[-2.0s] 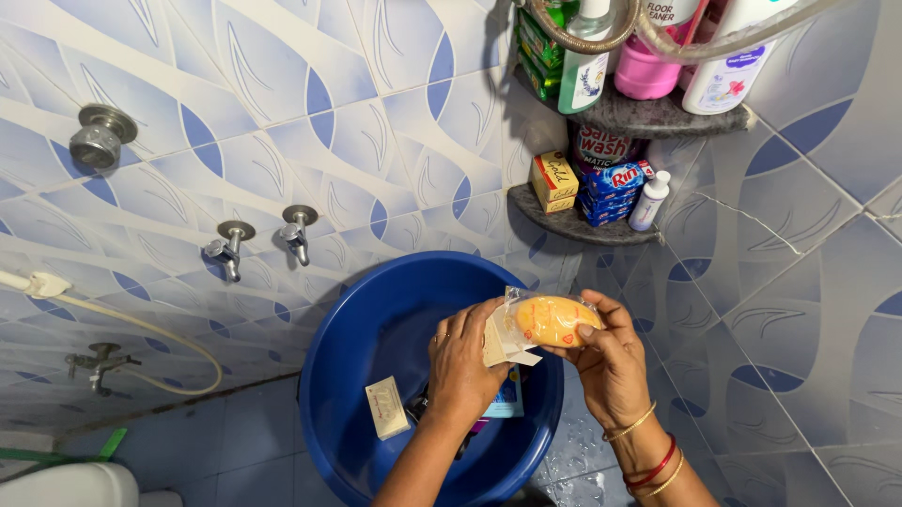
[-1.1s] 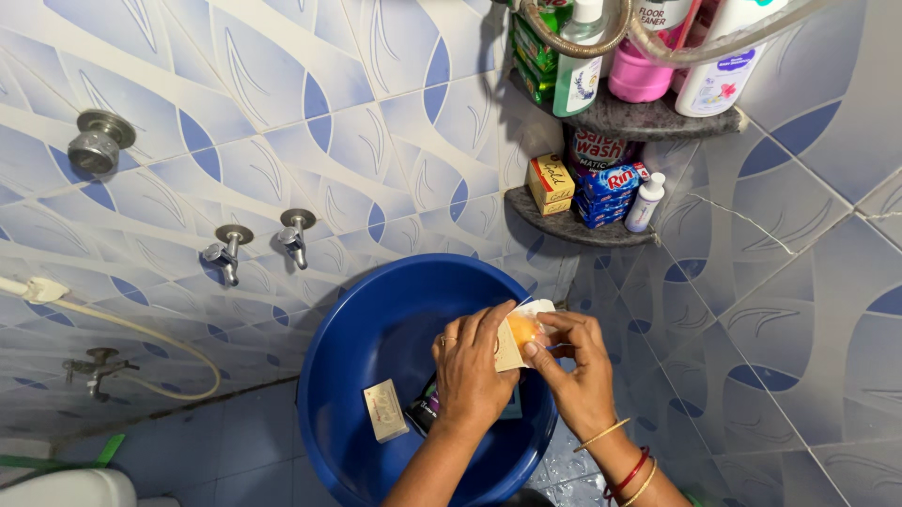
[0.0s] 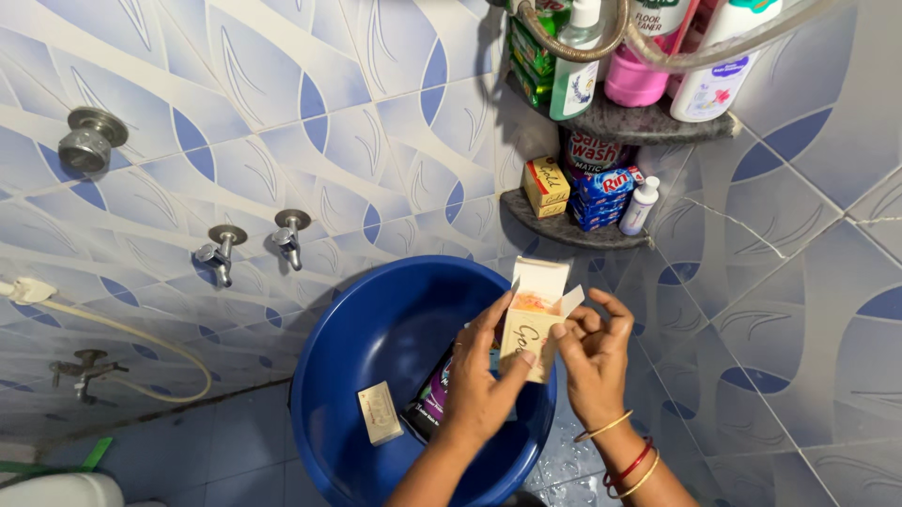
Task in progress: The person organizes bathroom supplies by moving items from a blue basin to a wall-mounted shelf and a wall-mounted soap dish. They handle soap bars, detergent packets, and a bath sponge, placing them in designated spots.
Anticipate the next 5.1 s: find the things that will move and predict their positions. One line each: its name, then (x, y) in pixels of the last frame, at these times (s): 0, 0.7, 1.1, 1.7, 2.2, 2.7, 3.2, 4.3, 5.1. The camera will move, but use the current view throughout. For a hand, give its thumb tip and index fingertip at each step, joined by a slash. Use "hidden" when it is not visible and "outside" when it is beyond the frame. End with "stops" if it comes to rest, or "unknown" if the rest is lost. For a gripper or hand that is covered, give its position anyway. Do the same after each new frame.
cream Gold soap box: (528, 342) (530, 350) (537, 349) (540, 344) (536, 343) (533, 338) (532, 337) (532, 337) (446, 347)
left hand: (528, 354)/(499, 295) (530, 344)/(527, 314) (543, 345)/(541, 311) (546, 343)/(522, 292) (540, 339)/(528, 299) (537, 335)/(528, 301) (533, 327)/(520, 301) (527, 361)/(517, 337) (448, 387)/(454, 388)
right hand: (557, 330)/(585, 295) (569, 302)/(557, 286) (559, 295)/(547, 278) (559, 315)/(551, 301) (554, 320)/(545, 302) (551, 316)/(543, 301) (546, 324)/(535, 303) (541, 359)/(538, 329) (477, 359)/(478, 355)

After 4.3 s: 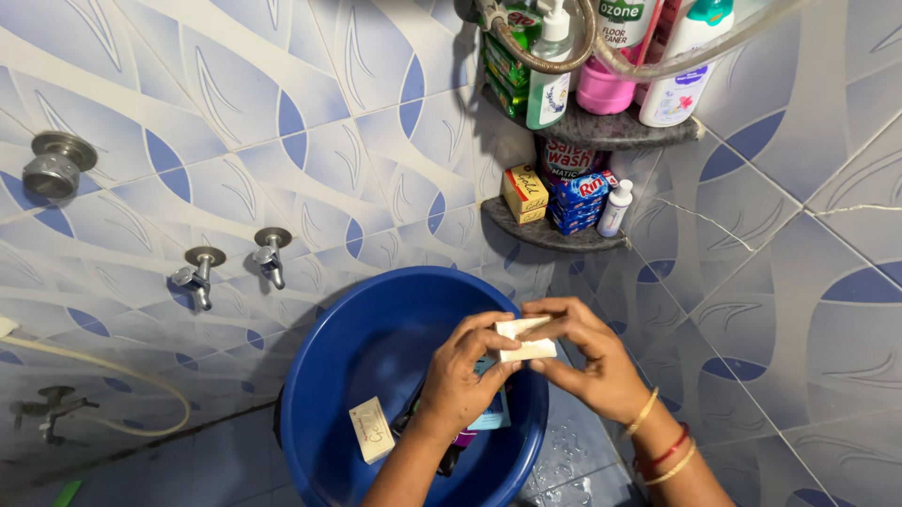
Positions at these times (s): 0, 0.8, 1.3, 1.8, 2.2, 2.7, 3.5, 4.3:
cream Gold soap box: (524, 341) (442, 356) (411, 371) (402, 379) (417, 390) (397, 380) (380, 373) (389, 377)
left hand: (520, 365)/(510, 342) (446, 396)/(453, 396) (416, 403)/(401, 400) (395, 406)/(382, 399) (414, 415)/(399, 400) (404, 445)/(399, 443) (393, 442)/(390, 439) (394, 446)/(390, 444)
right hand: (534, 362)/(530, 333) (473, 366)/(474, 362) (485, 353)/(457, 351) (534, 347)/(535, 344) (603, 359)/(610, 359) (453, 414)/(461, 377) (408, 416)/(419, 380) (423, 401)/(430, 387)

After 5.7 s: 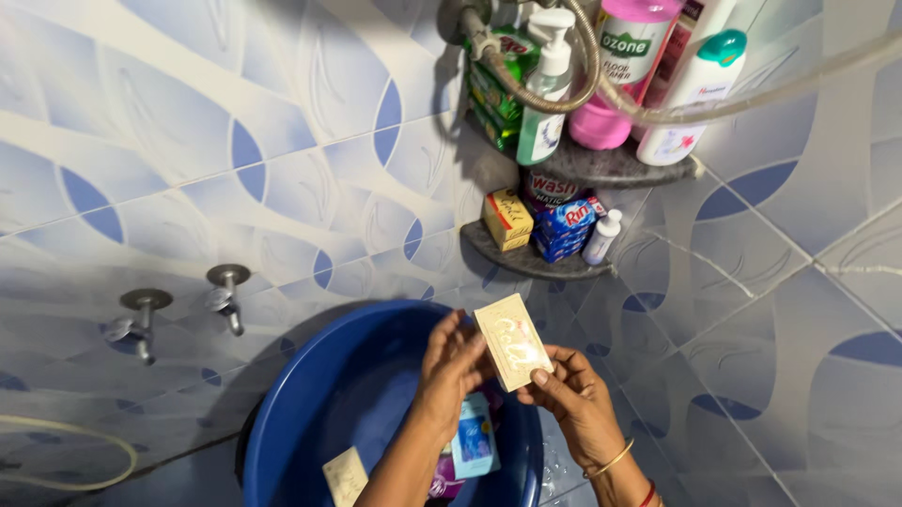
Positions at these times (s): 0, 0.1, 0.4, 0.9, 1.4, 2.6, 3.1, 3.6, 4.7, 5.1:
cream Gold soap box: (513, 341) (516, 335) (512, 314) (527, 230) (512, 200) stops
left hand: (482, 341)/(470, 313) (490, 342)/(479, 317) (502, 327)/(484, 306) (495, 364)/(477, 340) (452, 390)/(438, 370) (454, 391)/(440, 371) (446, 407)/(431, 388) (447, 403)/(433, 384) (405, 441)/(391, 419) (329, 484)/(323, 462)
right hand: (539, 371)/(537, 351) (541, 365)/(541, 347) (512, 360)/(543, 314) (524, 263)/(544, 244) (511, 220)/(532, 201) (505, 228)/(531, 200) (502, 229)/(532, 198) (503, 228)/(533, 196) (481, 306)/(492, 283) (398, 486)/(398, 459)

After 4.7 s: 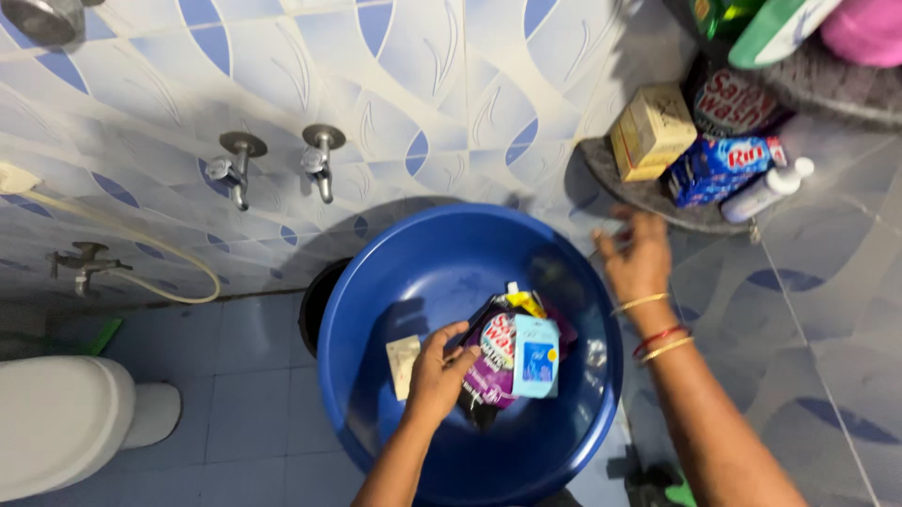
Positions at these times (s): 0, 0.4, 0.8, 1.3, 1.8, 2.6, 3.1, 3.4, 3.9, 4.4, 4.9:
cream Gold soap box: (404, 365) (409, 368) (404, 360) (387, 361) (410, 359) (412, 363) (473, 345) (523, 333) (562, 333) (577, 345) (561, 309)
left hand: (476, 352)/(464, 326) (397, 370)/(394, 348) (368, 401)/(373, 375) (364, 401)/(365, 368) (371, 400)/(373, 369) (379, 401)/(377, 371) (461, 407)/(428, 350) (489, 371)/(482, 324) (526, 354)/(527, 325) (565, 367)/(566, 336) (552, 329)/(528, 284)
right hand: (595, 237)/(615, 214) (457, 390)/(462, 364) (401, 391)/(424, 361) (413, 371)/(434, 346) (401, 375)/(417, 327) (398, 347)/(424, 325) (484, 336)/(490, 315) (567, 335)/(559, 309) (616, 335)/(601, 309) (620, 322)/(603, 305) (623, 318)/(616, 288)

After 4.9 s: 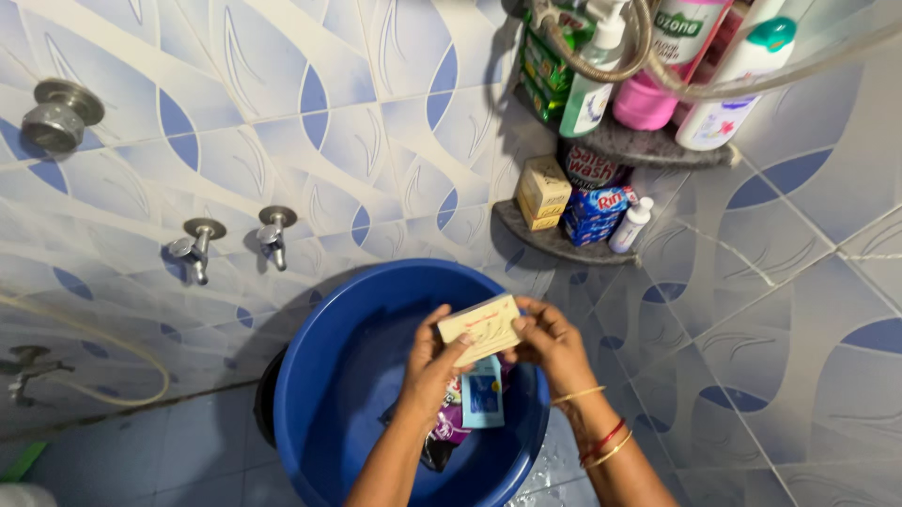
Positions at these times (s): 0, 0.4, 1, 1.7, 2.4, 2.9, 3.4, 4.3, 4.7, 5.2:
cream Gold soap box: (481, 330) (475, 325) (531, 233) (553, 173) stops
left hand: (465, 336)/(448, 308) (456, 311)/(446, 293) (468, 359)/(452, 335) (439, 365)/(426, 345) (431, 367)/(420, 349) (430, 368)/(419, 350) (437, 369)/(427, 351) (438, 325)/(437, 304) (485, 248)/(484, 231) (517, 214)/(512, 196)
right hand: (519, 321)/(516, 302) (493, 359)/(508, 302) (534, 264)/(558, 243) (542, 186)/(575, 171) (540, 186)/(576, 176) (545, 207)/(588, 186) (540, 238)/(570, 217) (532, 294)/(549, 282) (530, 257)/(554, 247) (524, 225)/(556, 218)

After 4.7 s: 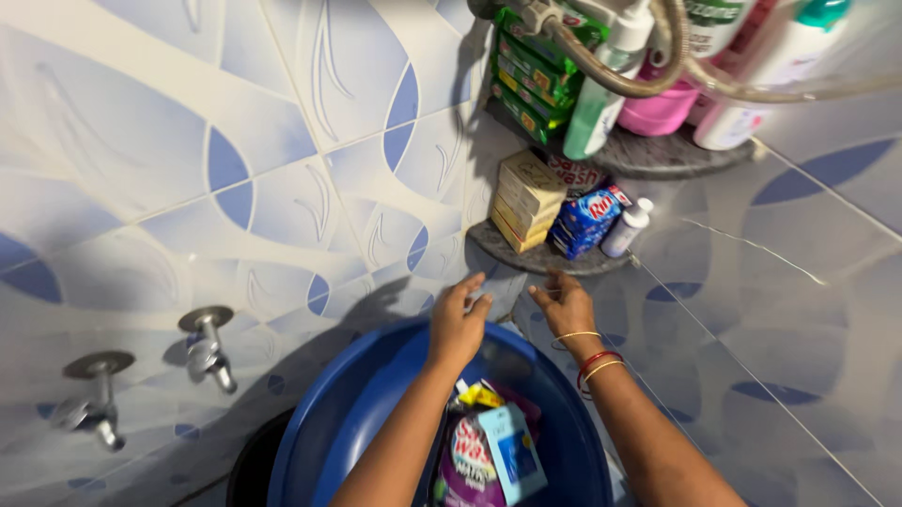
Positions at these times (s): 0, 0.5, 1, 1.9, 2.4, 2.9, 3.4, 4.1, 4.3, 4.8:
light blue air freshener packet: (513, 452) (513, 452) (513, 452) (513, 452) (513, 452) (513, 452) (515, 430) (507, 437) (486, 436) (453, 438)
left hand: (488, 299)/(480, 277) (496, 237)/(484, 216) (496, 243)/(485, 218) (531, 214)/(492, 189) (527, 237)/(484, 214) (449, 398)/(419, 361) (466, 506)/(444, 464) outside/(464, 476) (460, 494)/(444, 466) (429, 474)/(433, 464)
right hand: (531, 289)/(552, 270) (512, 252)/(544, 235) (511, 248)/(536, 238) (522, 248)/(534, 237) (509, 252)/(535, 236) (537, 294)/(546, 277) (510, 439)/(521, 412) (501, 442)/(516, 405) (493, 441)/(493, 409) (470, 484)/(467, 469)

